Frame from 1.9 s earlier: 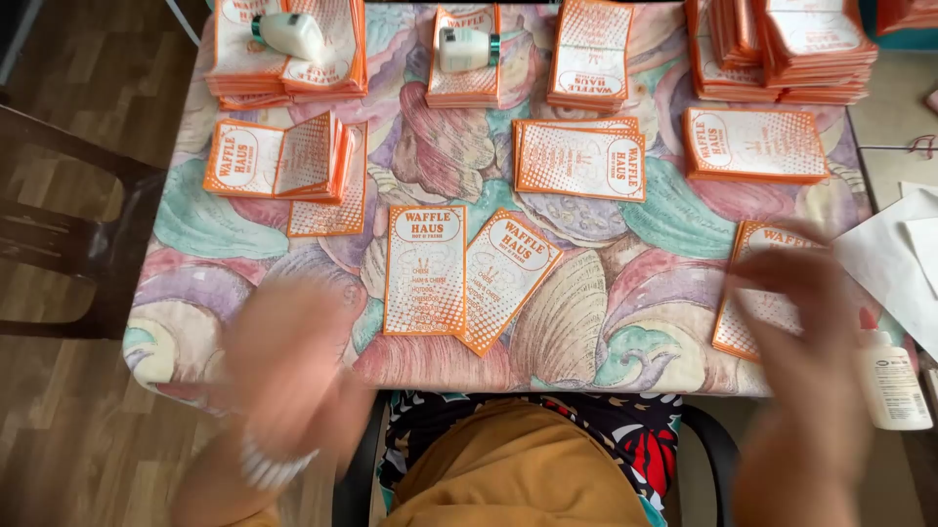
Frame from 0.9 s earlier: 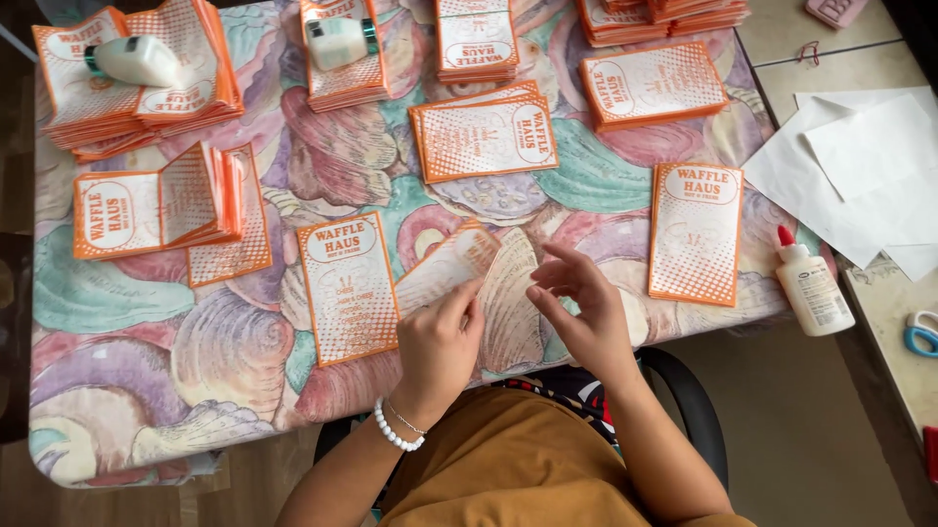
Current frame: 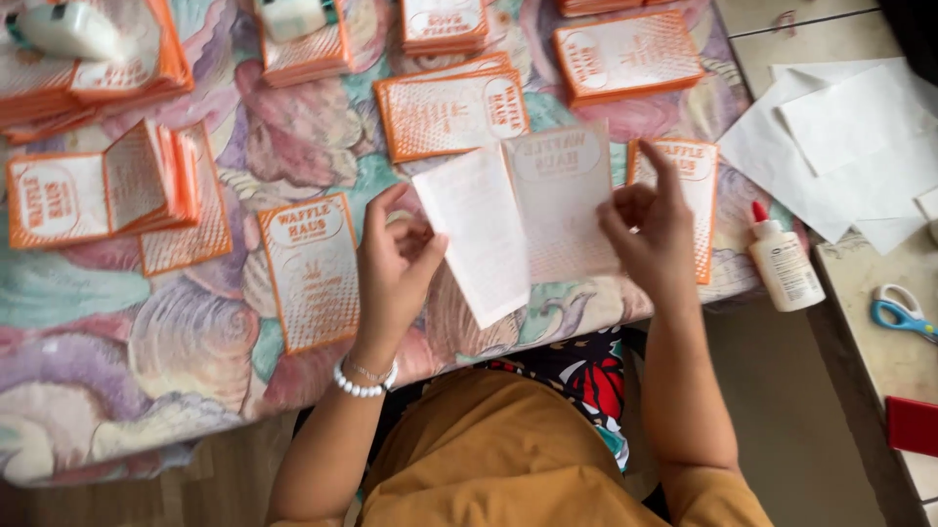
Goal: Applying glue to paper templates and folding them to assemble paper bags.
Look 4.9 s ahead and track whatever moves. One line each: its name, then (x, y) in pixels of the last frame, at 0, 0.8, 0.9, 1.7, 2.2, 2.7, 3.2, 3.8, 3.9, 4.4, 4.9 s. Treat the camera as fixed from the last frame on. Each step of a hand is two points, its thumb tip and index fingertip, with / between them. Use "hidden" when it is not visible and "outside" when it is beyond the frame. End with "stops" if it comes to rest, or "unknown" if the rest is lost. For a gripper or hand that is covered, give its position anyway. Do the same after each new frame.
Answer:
orange and white Waffle Haus paper bag template: (517, 217) (506, 252) (508, 252) (508, 250) (503, 251) (498, 250) stops
white glue bottle with red nozzle: (784, 265) (784, 265) (784, 265) (702, 286) (644, 302) (523, 321) (535, 316) (545, 320) (534, 324) (563, 319) (592, 313)
left hand: (439, 237)/(400, 183) (421, 309)/(453, 288) (425, 331)/(453, 312) (441, 355)/(460, 338) (435, 364)/(455, 336) (428, 367)/(460, 347) (428, 369)/(458, 348) stops
right hand: (607, 209)/(646, 142) (738, 267)/(790, 239) (765, 292)/(825, 256) unknown

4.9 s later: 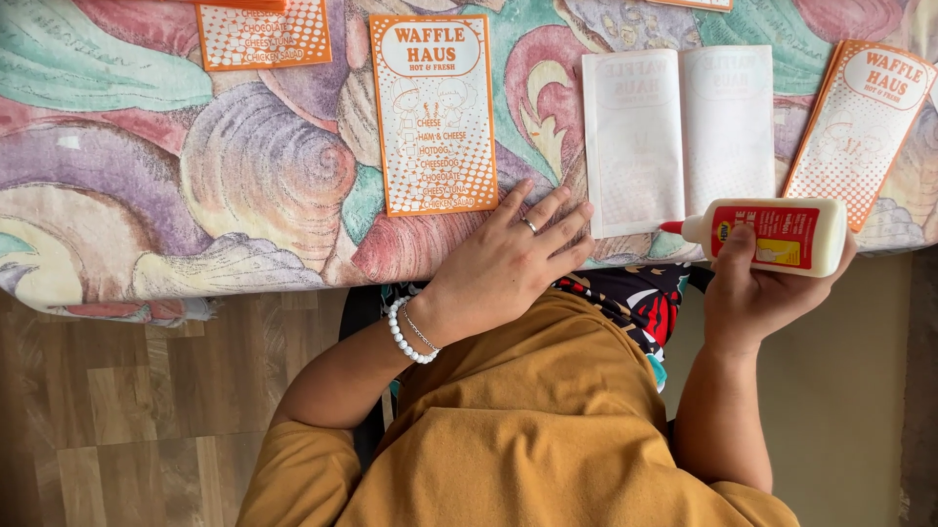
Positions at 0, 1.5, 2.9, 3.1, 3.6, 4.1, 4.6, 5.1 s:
orange and white Waffle Haus paper bag template: (682, 138) (681, 137) (683, 136) (684, 135) (696, 138) (708, 136) (728, 134) (681, 95)
white glue bottle with red nozzle: (767, 236) (785, 233) (711, 241) (771, 237) (787, 238) (796, 230) (884, 250) (915, 249)
left hand: (559, 265)/(590, 244) (557, 263)/(588, 242) (559, 264)/(589, 242) (560, 263)/(588, 241) (570, 263)/(594, 243) (572, 257)/(602, 242) (652, 183)/(677, 177) (672, 142)/(660, 112)
right hand: (750, 227)/(812, 226) (772, 232)/(844, 220) (695, 238)/(770, 219) (755, 232)/(841, 227) (769, 238)/(838, 229) (780, 226)/(851, 220) (867, 246)/(929, 256) (913, 245)/outside

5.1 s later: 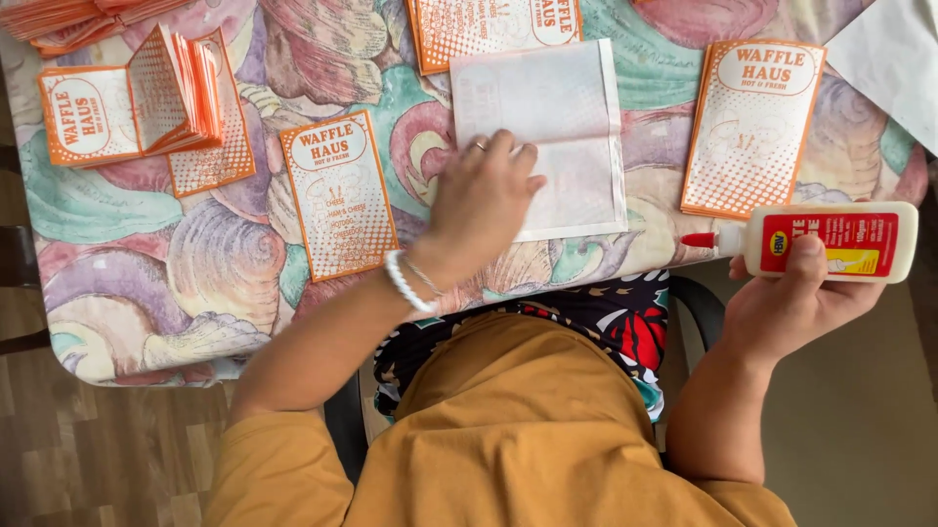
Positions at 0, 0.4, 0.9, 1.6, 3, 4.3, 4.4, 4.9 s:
white glue bottle with red nozzle: (821, 242) (747, 215) (586, 237) (584, 251) (680, 220) (738, 194) (729, 204) (734, 204)
left hand: (543, 181)/(527, 157) (520, 218)/(520, 164) (509, 241)/(507, 191) (512, 244)/(501, 191) (505, 241)/(499, 192) stops
right hand: (810, 239)/(859, 230) (730, 216)/(760, 215) (561, 233)/(616, 203) (555, 248)/(621, 225) (665, 208)/(732, 202) (722, 179)/(794, 178) (711, 194)/(797, 203) (715, 193)/(803, 203)

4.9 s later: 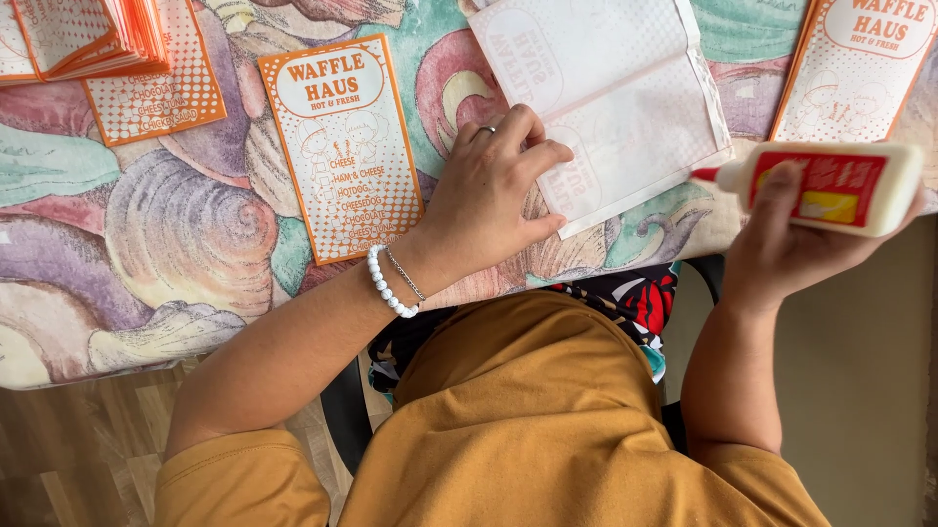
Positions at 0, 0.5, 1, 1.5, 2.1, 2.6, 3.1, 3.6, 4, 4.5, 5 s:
orange and white Waffle Haus paper bag template: (604, 94) (603, 94) (601, 94) (601, 95) (602, 97) (599, 99) (598, 100) (618, 96) (626, 92) (648, 114) (644, 114)
white glue bottle with red nozzle: (824, 187) (840, 180) (844, 180) (827, 193) (718, 231) (665, 249) (668, 248) outside outside outside (815, 244)
left hand: (557, 220)/(563, 160) (557, 221)/(564, 160) (557, 221)/(561, 163) (555, 224)/(562, 160) (557, 226)/(563, 164) (559, 228)/(559, 168) (560, 228)/(560, 168) (543, 130)/(534, 96) (555, 85)/outside (557, 92)/(558, 78) (556, 104)/(565, 86)
right hand: (798, 172)/(918, 196) (818, 161)/outside (823, 157)/outside (803, 171)/(924, 195) (690, 216)/(783, 210) (631, 241)/(722, 227) (634, 238)/(727, 227) outside outside outside (817, 245)/(860, 246)

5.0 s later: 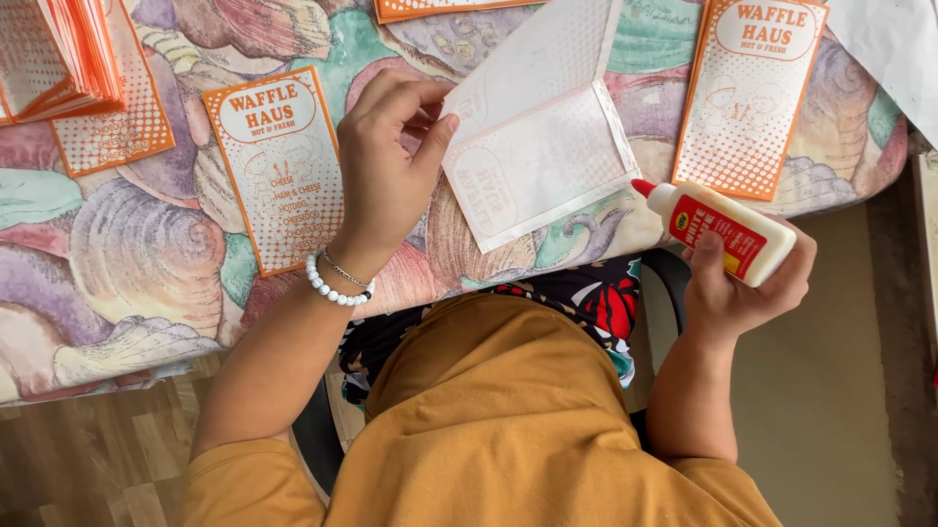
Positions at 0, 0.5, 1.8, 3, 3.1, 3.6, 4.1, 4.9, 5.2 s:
orange and white Waffle Haus paper bag template: (531, 117) (515, 123) (555, 180) (598, 288) (587, 294) (591, 281) (592, 285) (595, 296) (594, 302)
white glue bottle with red nozzle: (724, 231) (707, 225) (895, 247) stops
left hand: (452, 113)/(455, 96) (444, 115)/(454, 95) (536, 209)/(521, 114) (565, 280)/(547, 267) (554, 280)/(533, 273) (549, 266)/(549, 249) (543, 261)/(547, 248) (566, 293)/(559, 282) (562, 318)/(555, 307)
right hand: (716, 230)/(760, 230) (719, 223)/(761, 230) (882, 265)/outside (644, 267)/(848, 151) (668, 264)/(850, 157) (665, 244)/(850, 174) (672, 250)/(846, 177) (603, 338)/(828, 151) (597, 293)/(764, 151)

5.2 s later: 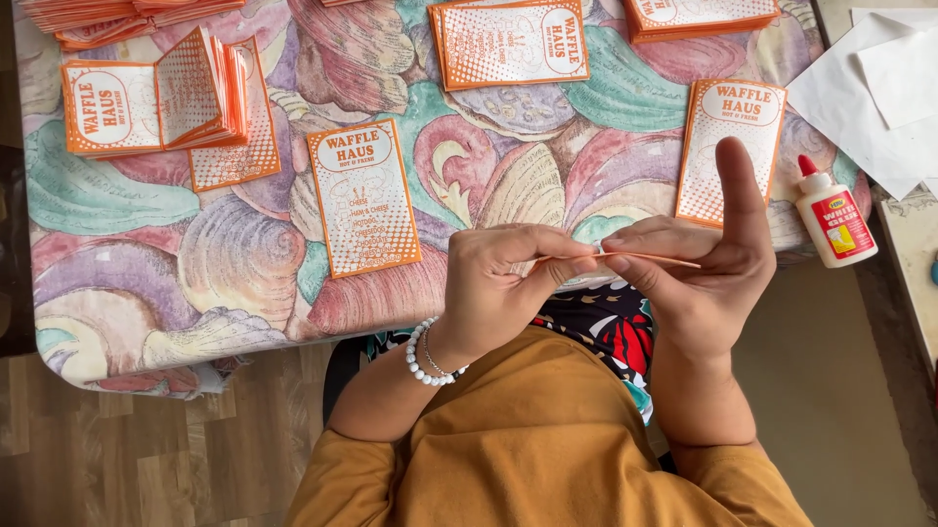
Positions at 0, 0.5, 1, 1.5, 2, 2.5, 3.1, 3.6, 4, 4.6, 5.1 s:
orange and white Waffle Haus paper bag template: (616, 258) (606, 267) (571, 248) (549, 254) (627, 232) (609, 219) (614, 214) (613, 211) (603, 204) (566, 234) (563, 222)
left hand: (593, 263)/(587, 255) (565, 252)/(563, 253) (524, 241)/(522, 239) (558, 301)/(530, 214) (511, 223)/(496, 213) (509, 202)/(501, 195) (504, 186)/(506, 184) (504, 186)/(507, 179) (529, 198)/(522, 191) (517, 202)/(509, 177) (559, 253)/(543, 203)
right hand: (618, 258)/(731, 148) (653, 242)/(779, 143) (606, 223)/(693, 144) (562, 249)/(616, 182) (680, 244)/(755, 135) (703, 185)/(827, 103) (718, 186)/(828, 111) (715, 180)/(810, 107) (701, 192)/(822, 109) (621, 183)/(629, 126) (584, 225)/(570, 182)

